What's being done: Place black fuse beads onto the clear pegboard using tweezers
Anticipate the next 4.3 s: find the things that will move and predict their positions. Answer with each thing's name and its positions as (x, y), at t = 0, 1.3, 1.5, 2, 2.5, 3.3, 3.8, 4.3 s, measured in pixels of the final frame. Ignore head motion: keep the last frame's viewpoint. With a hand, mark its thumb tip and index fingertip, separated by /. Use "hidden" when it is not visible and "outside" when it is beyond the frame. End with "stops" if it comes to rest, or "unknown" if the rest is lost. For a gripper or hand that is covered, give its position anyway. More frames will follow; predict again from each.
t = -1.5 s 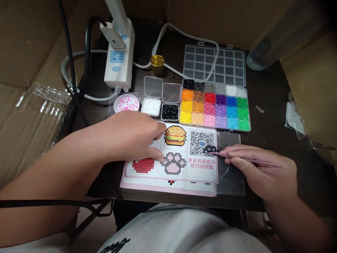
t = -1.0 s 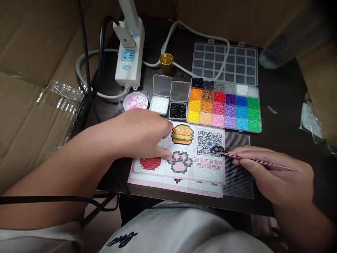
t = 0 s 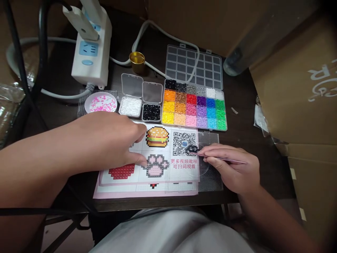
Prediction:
pink tweezers: (221, 158) (238, 141) (213, 110) (177, 110) (177, 111) (249, 142) (223, 160) (221, 161)
right hand: (205, 156)/(201, 159) (219, 137)/(215, 139) (194, 113)/(190, 112) (165, 111)/(158, 112) (164, 111)/(157, 112) (226, 140)/(224, 141) (208, 158)/(203, 159) (206, 158)/(202, 161)

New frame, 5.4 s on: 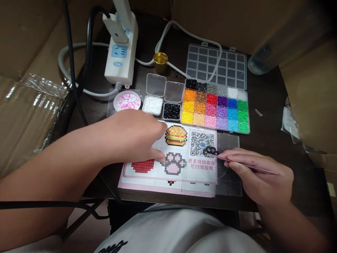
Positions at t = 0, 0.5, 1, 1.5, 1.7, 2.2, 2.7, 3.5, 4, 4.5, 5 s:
pink tweezers: (246, 164) (245, 163) (244, 163) (244, 164) (244, 164) (247, 161) (226, 103) (198, 107) stops
right hand: (225, 161)/(224, 161) (226, 158)/(222, 160) (225, 159)/(221, 160) (225, 159)/(220, 160) (225, 159)/(220, 160) (229, 159)/(228, 160) (210, 104)/(205, 103) (184, 107)/(181, 107) stops

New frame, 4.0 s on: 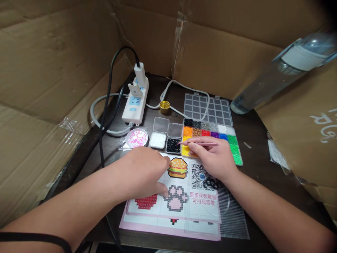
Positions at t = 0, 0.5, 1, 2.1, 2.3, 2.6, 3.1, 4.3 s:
pink tweezers: (199, 143) (200, 144) (198, 143) (198, 143) (210, 144) (263, 176) (252, 202) (247, 198)
left hand: (165, 192)/(157, 173) (165, 193)/(158, 172) (166, 193)/(159, 171) (165, 193)/(158, 171) (165, 192)/(158, 172) (164, 189)/(155, 173) (166, 188)/(155, 174) (164, 186)/(154, 173)
right hand: (186, 142)/(183, 143) (186, 143)/(184, 143) (185, 143)/(183, 143) (187, 143)/(183, 143) (197, 142)/(194, 142) (243, 174)/(242, 176) (233, 196)/(230, 196) (230, 194)/(228, 193)

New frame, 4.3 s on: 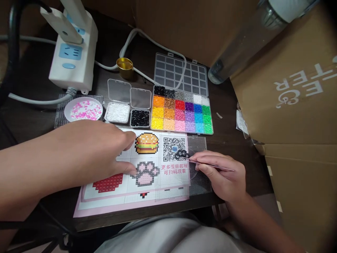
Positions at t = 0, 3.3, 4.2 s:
pink tweezers: (211, 164) (245, 172) (211, 125)
right hand: (197, 164)/(194, 163) (236, 169)/(232, 173) (200, 124)/(195, 123)

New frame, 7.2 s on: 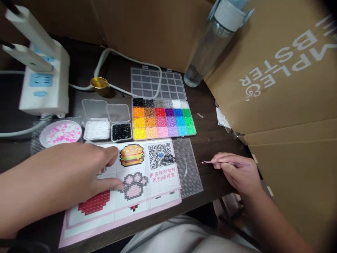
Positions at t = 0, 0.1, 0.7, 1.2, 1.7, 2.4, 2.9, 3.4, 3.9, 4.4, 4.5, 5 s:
pink tweezers: (226, 163) (228, 154) (215, 126) (219, 132) (213, 128) (214, 127) (217, 124) (212, 128) stops
left hand: (120, 174)/(99, 171) (120, 178)/(101, 173) (118, 186)/(104, 174) (123, 192)/(108, 176) (122, 188)/(108, 173) (118, 189)/(112, 171) (118, 189)/(111, 172) (124, 191)/(111, 172) (121, 189)/(105, 175) (121, 187)/(109, 173) (121, 187)/(111, 172) (121, 190)/(111, 173)
right hand: (218, 162)/(217, 167) (219, 152)/(218, 156) (209, 127)/(207, 125) (220, 129)/(218, 131) (214, 126)/(214, 127) (213, 131)/(217, 125) (214, 131)/(219, 125) (210, 135)/(213, 125) (209, 133)/(210, 124) (207, 134)/(209, 125) stops

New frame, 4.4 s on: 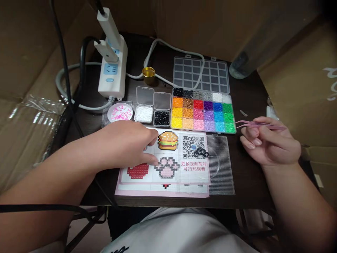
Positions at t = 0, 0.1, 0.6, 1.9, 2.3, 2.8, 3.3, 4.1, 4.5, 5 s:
pink tweezers: (261, 125) (263, 125) (261, 126) (238, 163) (237, 159) (238, 159) (237, 159) (235, 161) (232, 159) (232, 159)
right hand: (257, 129)/(261, 120) (256, 130)/(261, 120) (254, 132)/(260, 121) (221, 161)/(218, 165) (221, 157)/(220, 161) (221, 158)/(221, 158) (221, 158)/(221, 159) (219, 158)/(216, 163) (217, 158)/(213, 162) (216, 159)/(213, 163)

